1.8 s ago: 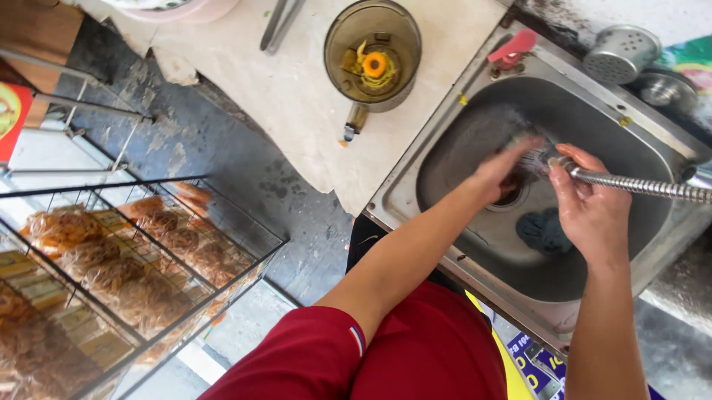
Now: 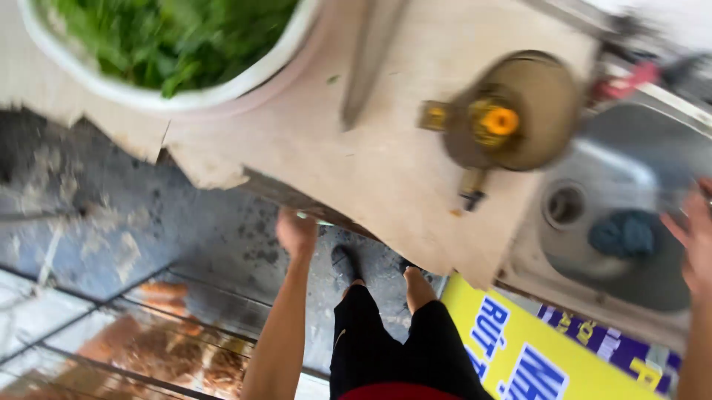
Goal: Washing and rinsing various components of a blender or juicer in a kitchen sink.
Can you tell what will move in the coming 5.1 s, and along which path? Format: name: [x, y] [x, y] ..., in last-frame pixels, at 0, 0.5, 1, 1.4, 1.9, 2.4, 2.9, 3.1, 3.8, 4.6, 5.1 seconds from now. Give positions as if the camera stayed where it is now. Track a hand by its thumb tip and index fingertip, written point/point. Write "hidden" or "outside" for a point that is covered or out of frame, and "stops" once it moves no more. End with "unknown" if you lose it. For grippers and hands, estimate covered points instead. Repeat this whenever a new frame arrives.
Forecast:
smoky transparent juicer bowl with orange center: [512, 113] [579, 120] outside [657, 191] [657, 186] [632, 190] [648, 197] [651, 193] [652, 192] [664, 194] [652, 186]
chrome faucet spray head on flexible hose: hidden [694, 188] outside [690, 195] [707, 196] stops
left hand: [310, 211]/[295, 206] [550, 108]/[499, 88] [690, 195]/[709, 135] [607, 195]/[625, 152] [618, 200]/[620, 155] [611, 175]/[579, 153] [618, 187]/[595, 158] [615, 178]/[591, 155] [622, 180]/[597, 155] stops
right hand: [691, 201]/[692, 184] [711, 187]/[710, 170] outside outside [638, 209]/[650, 197] [690, 210]/[698, 205] [625, 215]/[626, 197] [633, 225]/[624, 200] [624, 224]/[625, 190] [626, 226]/[618, 213] [608, 218]/[609, 210]

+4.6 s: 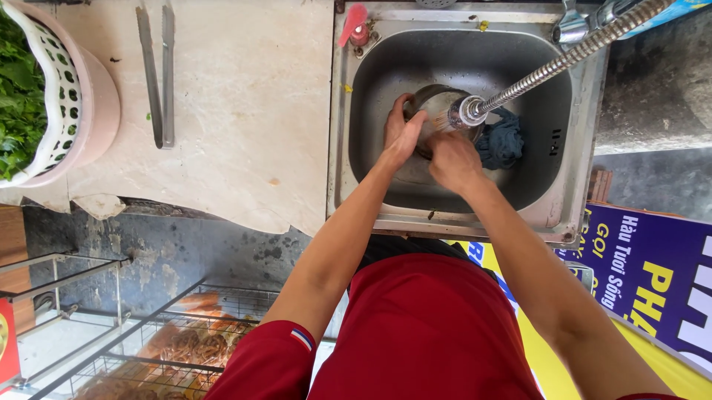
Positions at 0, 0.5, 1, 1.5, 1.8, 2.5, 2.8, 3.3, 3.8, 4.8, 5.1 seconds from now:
chrome faucet spray head on flexible hose: [469, 111] [469, 111] [469, 111] [469, 111] [469, 111] [469, 111] [469, 111] [469, 111] [469, 111] [479, 132] [494, 135]
left hand: [423, 112]/[411, 95] [420, 111]/[411, 93] [423, 110]/[411, 90] [422, 107]/[411, 91] [426, 105]/[410, 88] [427, 108]/[413, 90] [427, 108]/[412, 90] [427, 107]/[415, 91] [416, 106]/[402, 93] [433, 154]/[413, 97] [426, 167]/[432, 125]
right hand: [436, 157]/[427, 146] [431, 153]/[437, 144] [438, 139]/[439, 110] [441, 154]/[438, 147] [438, 151]/[441, 142] [442, 144]/[449, 132] [442, 151]/[448, 144] [446, 155]/[449, 151] [469, 137]/[484, 99] [487, 129]/[486, 116] [494, 136]/[496, 129]

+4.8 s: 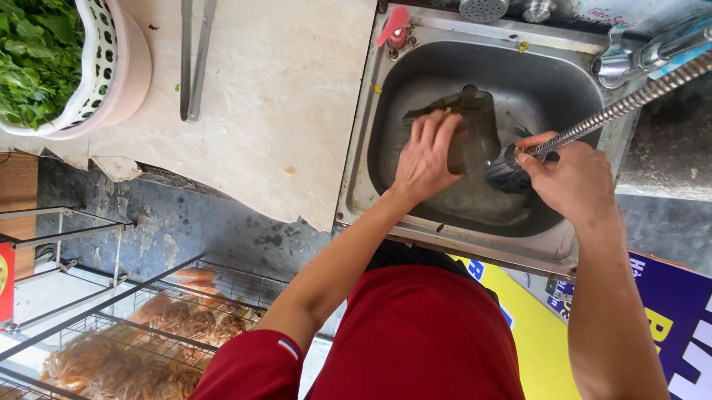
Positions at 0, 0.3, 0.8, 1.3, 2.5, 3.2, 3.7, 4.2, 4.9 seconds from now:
smoky transparent juicer bowl with orange center: [465, 131] [476, 129] [447, 121] [441, 128] [443, 123] [444, 133] [441, 133] [441, 132] [455, 131]
chrome faucet spray head on flexible hose: [512, 159] [527, 164] [504, 150] [496, 138] [494, 142] [495, 130] [492, 131] [489, 128] [480, 124]
left hand: [460, 173]/[451, 114] [452, 185]/[467, 145] [414, 132]/[444, 131] [409, 141]/[442, 135] [421, 129]/[421, 124] [416, 151]/[447, 140] [415, 152]/[447, 143] [413, 150]/[444, 142] [434, 137]/[422, 110]
right hand: [521, 157]/[522, 144] [528, 165]/[530, 159] [509, 161]/[507, 151] [502, 147]/[504, 136] [498, 146]/[501, 136] [500, 138]/[503, 129] [499, 136]/[503, 127] [496, 137]/[499, 127] [486, 138]/[485, 127]

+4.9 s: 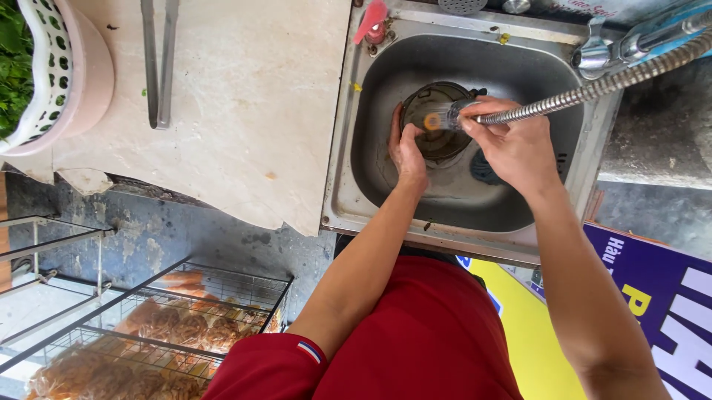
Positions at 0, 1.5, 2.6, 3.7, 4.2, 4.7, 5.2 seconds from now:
smoky transparent juicer bowl with orange center: [437, 121] [438, 118] [449, 115] [443, 116] [434, 129] [442, 158] [442, 151]
dark blue dishcloth: [485, 169] [437, 142] hidden hidden hidden hidden hidden
chrome faucet spray head on flexible hose: [461, 116] [476, 125] stops
left hand: [415, 129]/[403, 101] [429, 114]/[410, 93] [441, 120]/[436, 76] [445, 138]/[376, 116] [442, 129]/[402, 101] [436, 146]/[410, 130] [435, 140]/[407, 126]
right hand: [466, 131]/[465, 119] [429, 142]/[436, 123] [442, 160]/[436, 148] [433, 157]/[432, 143] [464, 165]/[449, 146] [454, 112]/[454, 92] [454, 115]/[456, 99]

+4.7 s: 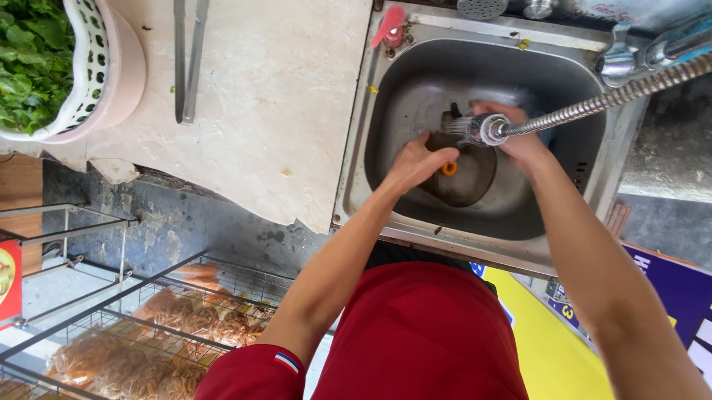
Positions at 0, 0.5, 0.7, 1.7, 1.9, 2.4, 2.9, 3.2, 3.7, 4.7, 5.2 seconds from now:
smoky transparent juicer bowl with orange center: [459, 167] [460, 160] [470, 148] [487, 152] [487, 152] [475, 166] [488, 161] [492, 153] [479, 151] [451, 138] [463, 121]
chrome faucet spray head on flexible hose: [491, 130] [491, 130] [491, 130] [491, 130] [491, 130] [491, 130] [491, 130] [491, 130] [491, 130] [532, 137] [530, 154]
left hand: [455, 154]/[429, 138] [454, 149]/[426, 134] [458, 136]/[432, 130] [435, 119]/[441, 124] [437, 119]/[448, 128] [421, 118]/[433, 120] [450, 114]/[454, 110] [457, 115]/[451, 121] [457, 139]/[455, 137] [447, 157]/[415, 120] [428, 168]/[451, 132]
right hand: [474, 122]/[476, 102] [474, 125]/[477, 109] [493, 149]/[491, 139] [514, 147]/[510, 134] [509, 145]/[502, 131] [502, 162]/[496, 150] [522, 157]/[520, 140] [523, 154]/[528, 133] [507, 148]/[508, 121] [512, 139]/[512, 123] [530, 149]/[535, 134]

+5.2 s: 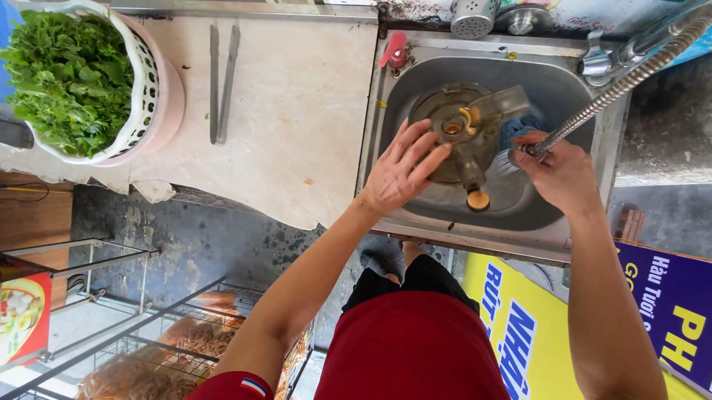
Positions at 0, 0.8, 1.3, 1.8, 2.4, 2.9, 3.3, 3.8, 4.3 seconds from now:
smoky transparent juicer bowl with orange center: [454, 133] [443, 123] [417, 133] [123, 267] [238, 188] [271, 146] [275, 154] hidden hidden
chrome faucet spray head on flexible hose: [516, 158] [508, 140] stops
left hand: [426, 177]/[444, 142] [418, 166]/[439, 163] [397, 196]/[387, 143] [143, 283]/[126, 294] [257, 197]/[227, 193] [277, 158]/[266, 143] [282, 165]/[268, 156] [264, 183]/[253, 174] [266, 166]/[282, 157]
right hand: [516, 155]/[519, 143] [568, 104]/[570, 71] [566, 68]/[579, 65] [515, 156]/[528, 141] [429, 127]/[434, 116] unknown

